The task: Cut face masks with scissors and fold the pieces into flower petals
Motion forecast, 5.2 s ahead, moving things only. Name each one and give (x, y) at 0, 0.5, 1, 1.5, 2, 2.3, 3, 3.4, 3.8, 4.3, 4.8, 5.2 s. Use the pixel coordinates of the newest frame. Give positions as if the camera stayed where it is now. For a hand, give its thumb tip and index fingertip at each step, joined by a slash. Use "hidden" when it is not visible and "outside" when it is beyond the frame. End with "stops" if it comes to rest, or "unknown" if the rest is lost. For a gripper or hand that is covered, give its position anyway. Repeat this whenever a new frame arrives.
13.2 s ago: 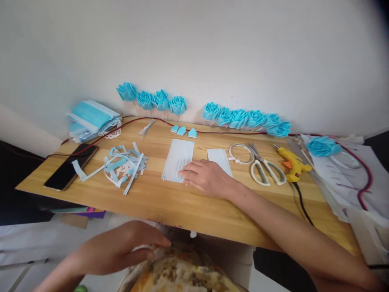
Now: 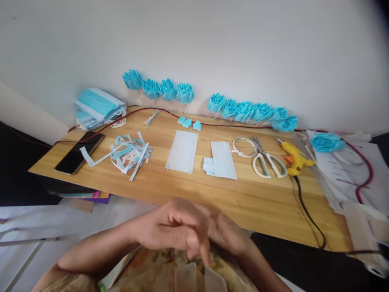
large pleated mask piece: (223, 160) (223, 160) (223, 160) (225, 160) (222, 156) (222, 151) (219, 144) (249, 123) (263, 118) (271, 131) (267, 153) (267, 153)
small pleated mask piece: (208, 165) (208, 165) (208, 165) (208, 165) (208, 165) (208, 165) (208, 165) (208, 165) (229, 172) (228, 172) (225, 170) (234, 163)
left hand: (205, 247)/(205, 274) (197, 168)/(204, 174) (224, 172)/(220, 174) (222, 174)/(217, 176) (224, 143)/(217, 128) (224, 143)/(220, 144) (210, 129)/(209, 131) (208, 133)/(209, 134) (216, 170)/(224, 169) (212, 159)/(215, 162) (230, 206)/(232, 209) (230, 215)/(233, 202)
right hand: (215, 207)/(182, 210) (260, 188)/(234, 174) (242, 139)/(234, 139) (222, 144)/(223, 142) (228, 142)/(231, 141) (242, 131)/(226, 138) (223, 146)/(224, 151) (254, 126)/(249, 125) (271, 119)/(259, 117) (277, 127)/(268, 129) (228, 165)/(234, 170) (236, 161)/(242, 162)

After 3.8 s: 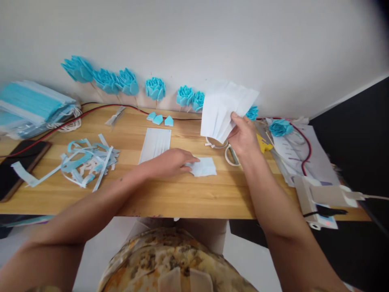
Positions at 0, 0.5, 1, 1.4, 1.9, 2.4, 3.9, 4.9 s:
large pleated mask piece: (225, 110) (234, 123) (240, 146) stops
small pleated mask piece: (202, 167) (201, 167) (198, 166) (203, 159) (206, 168) (196, 157) (194, 157) (190, 152)
left hand: (190, 167)/(198, 165) (184, 157)/(188, 158) (204, 202)/(207, 203) (208, 208)/(210, 195) (207, 210)/(211, 196) (197, 163)/(193, 138) (191, 157)/(184, 159) (186, 145)/(182, 151)
right hand: (234, 110)/(225, 109) (241, 118)/(235, 121) (202, 160)/(209, 164) (207, 156)/(213, 156) (209, 161)/(207, 162) (205, 158)/(204, 157) (195, 152)/(194, 154) (194, 154)/(194, 134)

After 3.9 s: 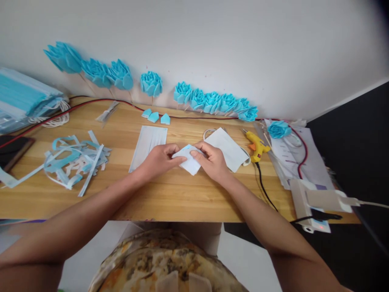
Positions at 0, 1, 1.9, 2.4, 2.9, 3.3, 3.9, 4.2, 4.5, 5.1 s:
small pleated mask piece: (189, 159) (185, 154) (189, 156) (185, 149) stops
left hand: (187, 157)/(179, 160) (181, 146)/(178, 151) (186, 157)/(179, 159) (183, 149)/(179, 149) (183, 150)/(179, 152) (182, 150)/(180, 148) (184, 150)/(180, 152) stops
right hand: (191, 152)/(190, 154) (189, 155)/(190, 133) (194, 151)/(194, 150) (200, 148)/(202, 145) (198, 149)/(197, 150) (194, 154)/(192, 155) (200, 147)/(199, 148) (200, 146)/(200, 149) (199, 148)/(199, 150) (199, 148)/(201, 147)

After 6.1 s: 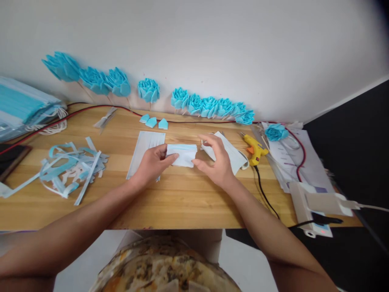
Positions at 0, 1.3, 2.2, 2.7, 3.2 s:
small pleated mask piece: (182, 155) (185, 164) (181, 152) (182, 154) (184, 158)
left hand: (180, 155)/(178, 155) (180, 157)/(180, 158) (188, 160)/(185, 165) (186, 161)/(186, 165) (181, 159)/(178, 138)
right hand: (192, 159)/(196, 139) (191, 159)/(190, 161) (194, 162)/(182, 154) (193, 159)/(184, 157) (190, 160)/(184, 160)

